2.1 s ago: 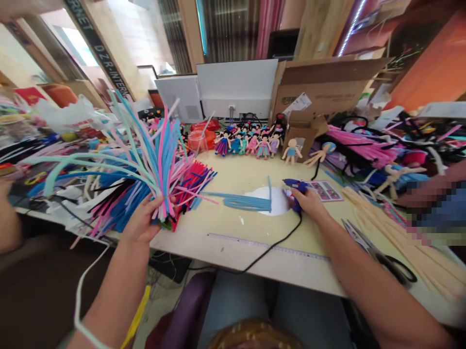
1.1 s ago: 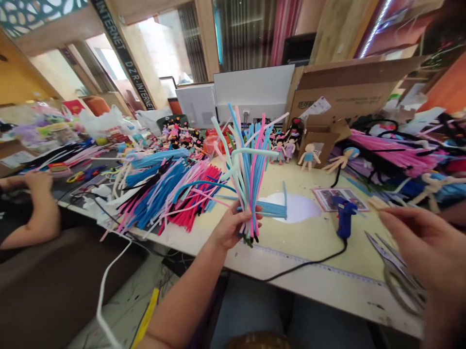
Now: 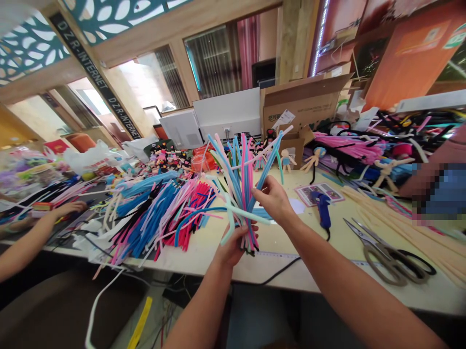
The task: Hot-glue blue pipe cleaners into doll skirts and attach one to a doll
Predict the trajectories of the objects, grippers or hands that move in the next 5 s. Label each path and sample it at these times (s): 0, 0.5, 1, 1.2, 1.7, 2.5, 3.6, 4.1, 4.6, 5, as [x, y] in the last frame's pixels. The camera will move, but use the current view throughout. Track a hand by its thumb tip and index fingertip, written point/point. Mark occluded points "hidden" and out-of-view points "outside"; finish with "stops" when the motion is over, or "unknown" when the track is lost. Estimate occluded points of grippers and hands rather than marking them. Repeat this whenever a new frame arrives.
bundle of multicolored pipe cleaners: [242, 192] [234, 193] [204, 202] [205, 209] [199, 207] [195, 208] [128, 189] [128, 214] stops
small bunch of blue pipe cleaners: hidden [251, 172] [222, 174] [227, 174] [230, 198] [229, 201] [223, 201] [230, 217] [236, 222] [233, 223]
left hand: [249, 226]/[247, 219] [244, 222]/[243, 217] [226, 221]/[224, 218] [225, 230]/[223, 227] [222, 230]/[220, 224] [218, 228]/[217, 225] [146, 206]/[141, 201] [196, 203]/[192, 191] [207, 219]/[206, 218] [203, 217]/[207, 216]
right hand: [252, 189]/[257, 188] [242, 185]/[242, 193] [219, 180]/[220, 188] [221, 171]/[222, 177] [212, 199]/[216, 197] [212, 194]/[214, 198] [217, 198]/[217, 200] [222, 216]/[225, 220] [233, 228]/[234, 229] [236, 228]/[237, 231]

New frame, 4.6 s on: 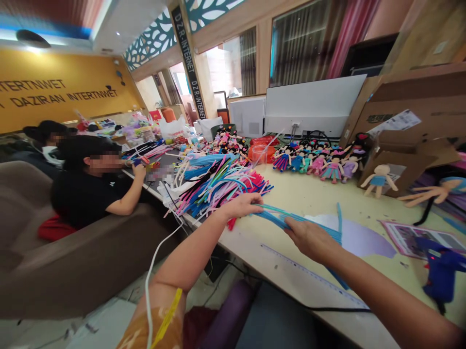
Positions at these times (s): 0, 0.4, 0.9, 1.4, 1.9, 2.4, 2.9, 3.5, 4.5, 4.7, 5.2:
small bunch of blue pipe cleaners: [295, 226] [290, 226] [292, 224] [306, 232] [324, 239] [343, 251] [347, 255] [340, 257] [323, 226] [356, 216] [323, 211]
left hand: [264, 210]/[262, 208] [261, 206]/[264, 207] [268, 227]/[272, 222] [229, 193]/[232, 186] [228, 189]/[227, 189] [238, 187]/[238, 188] [245, 193]/[245, 194] [247, 194]/[243, 199] [280, 225]/[282, 220] [257, 206]/[261, 197] [236, 198]/[239, 192]
right hand: [287, 229]/[287, 231] [290, 231]/[289, 234] [292, 228]/[291, 230] [308, 242]/[309, 244] [318, 246]/[322, 251] [322, 246]/[336, 261] [324, 248]/[339, 263] [320, 251]/[331, 266] [313, 229]/[317, 233] [341, 214]/[345, 217] [313, 213]/[312, 206]

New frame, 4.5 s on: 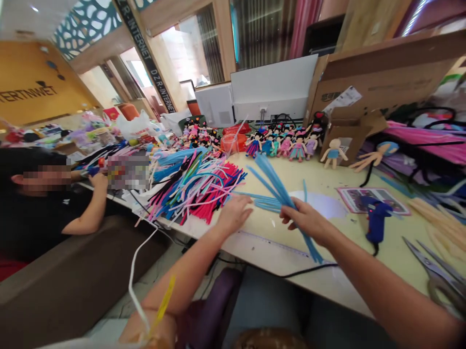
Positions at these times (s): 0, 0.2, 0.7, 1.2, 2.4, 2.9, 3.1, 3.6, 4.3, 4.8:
blue hot glue gun: [376, 217] [376, 217] [376, 217] [376, 217] [376, 217] [376, 217] [378, 215] [368, 204] [376, 211] [378, 213]
small bunch of blue pipe cleaners: [288, 206] [312, 190] [288, 191] [297, 201] [291, 167] stops
single blue pipe cleaner: hidden hidden hidden hidden hidden hidden hidden hidden [293, 147] [286, 178]
left hand: [253, 212]/[255, 206] [232, 197]/[236, 187] [212, 193]/[214, 186] [226, 196]/[229, 197] [263, 179]/[267, 179] [279, 172]/[278, 176] [296, 168]/[297, 170] [306, 166]/[301, 169] [324, 144]/[321, 144] [296, 180]/[292, 179]
right hand: [280, 209]/[283, 213] [300, 191]/[305, 193] [279, 195]/[279, 188] [288, 204]/[288, 198] [282, 182]/[277, 178] [408, 223]/[417, 216] [363, 213]/[373, 203] [359, 208]/[365, 208] [384, 222]/[387, 204] outside

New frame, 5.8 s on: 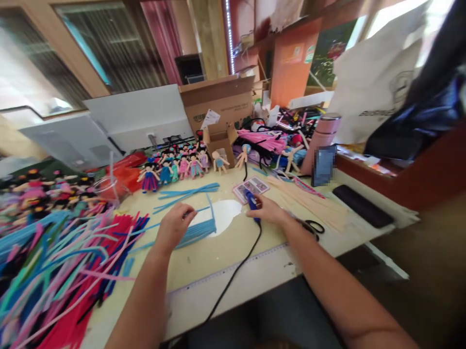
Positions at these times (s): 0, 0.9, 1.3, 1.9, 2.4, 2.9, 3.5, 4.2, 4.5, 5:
blue hot glue gun: [252, 203] [230, 198] [231, 203] stops
single blue pipe cleaner: [171, 219] [174, 225] [180, 223] [175, 228] stops
left hand: [195, 212]/[195, 215] [201, 216]/[204, 218] [205, 216]/[209, 217] [204, 214]/[206, 217] [205, 217]/[207, 220] stops
right hand: [248, 215]/[250, 200] [222, 206]/[228, 209] [225, 211]/[231, 212] stops

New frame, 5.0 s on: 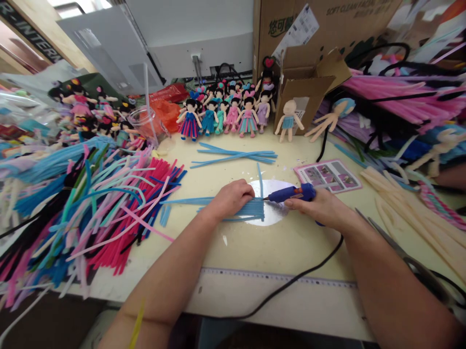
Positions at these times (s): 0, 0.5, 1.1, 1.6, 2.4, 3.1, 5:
left hand: [250, 195]/[253, 200] [249, 196]/[254, 200] [250, 196]/[255, 201] [229, 193]/[234, 196] [186, 193]/[194, 191] [246, 199]/[249, 200] [250, 198]/[251, 201]

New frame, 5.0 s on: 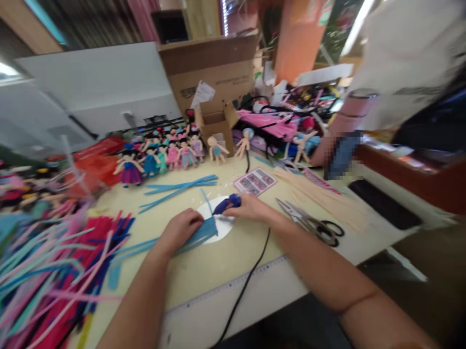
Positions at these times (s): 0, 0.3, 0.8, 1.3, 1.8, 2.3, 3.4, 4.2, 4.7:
single blue pipe cleaner: [160, 240] [164, 241] [165, 240] [172, 236] stops
single blue pipe cleaner: hidden hidden hidden hidden [181, 179] [173, 181] [173, 224] [165, 227] [151, 246]
left hand: [201, 222]/[204, 225] [198, 224]/[203, 225] [199, 225]/[204, 226] [186, 188]/[190, 188] [182, 180]/[187, 179] [177, 180]/[184, 175] [141, 227]/[143, 238] [191, 217]/[199, 214] [139, 188]/[138, 185]

